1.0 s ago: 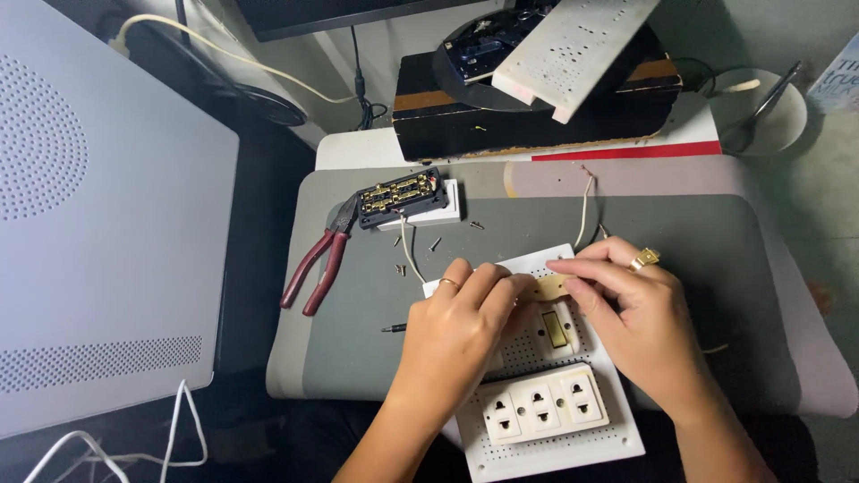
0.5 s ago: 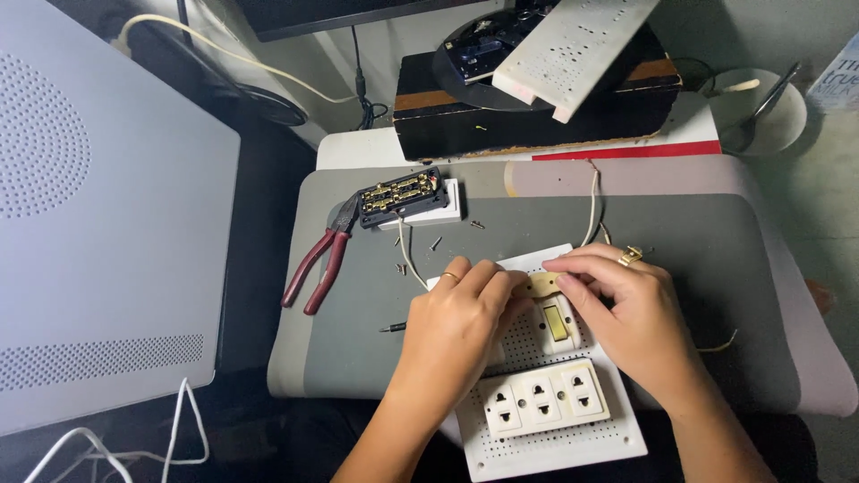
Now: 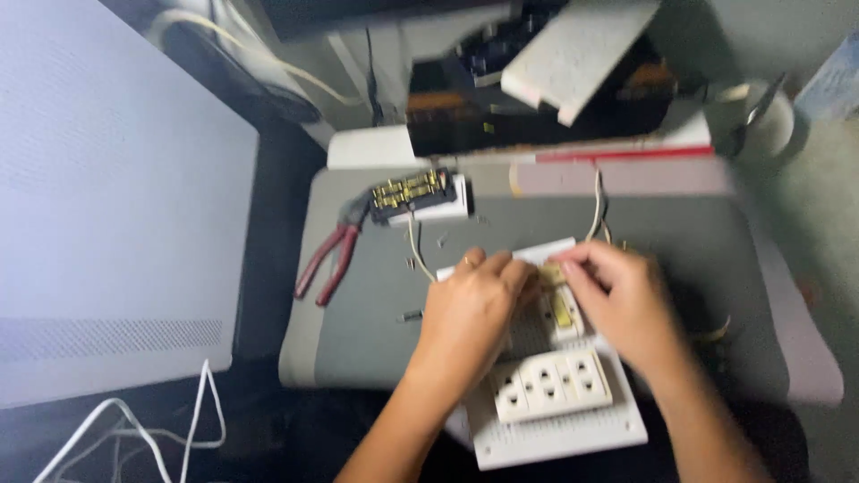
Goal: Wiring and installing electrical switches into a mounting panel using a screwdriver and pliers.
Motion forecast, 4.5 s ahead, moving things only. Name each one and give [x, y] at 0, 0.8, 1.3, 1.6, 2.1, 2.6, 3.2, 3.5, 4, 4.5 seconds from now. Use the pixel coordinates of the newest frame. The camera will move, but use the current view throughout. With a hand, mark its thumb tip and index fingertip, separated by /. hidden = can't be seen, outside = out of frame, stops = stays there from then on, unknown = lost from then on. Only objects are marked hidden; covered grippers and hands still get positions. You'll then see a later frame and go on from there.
white perforated switch panel: [548, 352] [538, 350] [623, 291] [634, 253] [645, 253] stops
black socket base with brass contacts: [412, 193] [412, 193] [411, 191] [409, 194] [478, 276] [502, 332] [490, 318] stops
black screwdriver with blue cap: [413, 315] hidden hidden hidden hidden [315, 269] [337, 229] [393, 256] stops
left hand: [535, 284]/[517, 288] [389, 265]/[382, 256] [376, 228]/[389, 184] [394, 223]/[383, 182] [453, 308]/[445, 252] [325, 231]/[332, 220] [357, 224]/[352, 234] [406, 270]/[394, 259] [418, 265]/[407, 258] [418, 268]/[413, 266]
right hand: [564, 268]/[554, 265] [510, 459]/[503, 361] [664, 354]/[631, 297] [716, 281]/[643, 259] [549, 323]/[541, 270] [502, 344]/[491, 289] [482, 327]/[483, 292] [484, 325]/[484, 287] [490, 329]/[490, 282] [489, 326]/[493, 284]

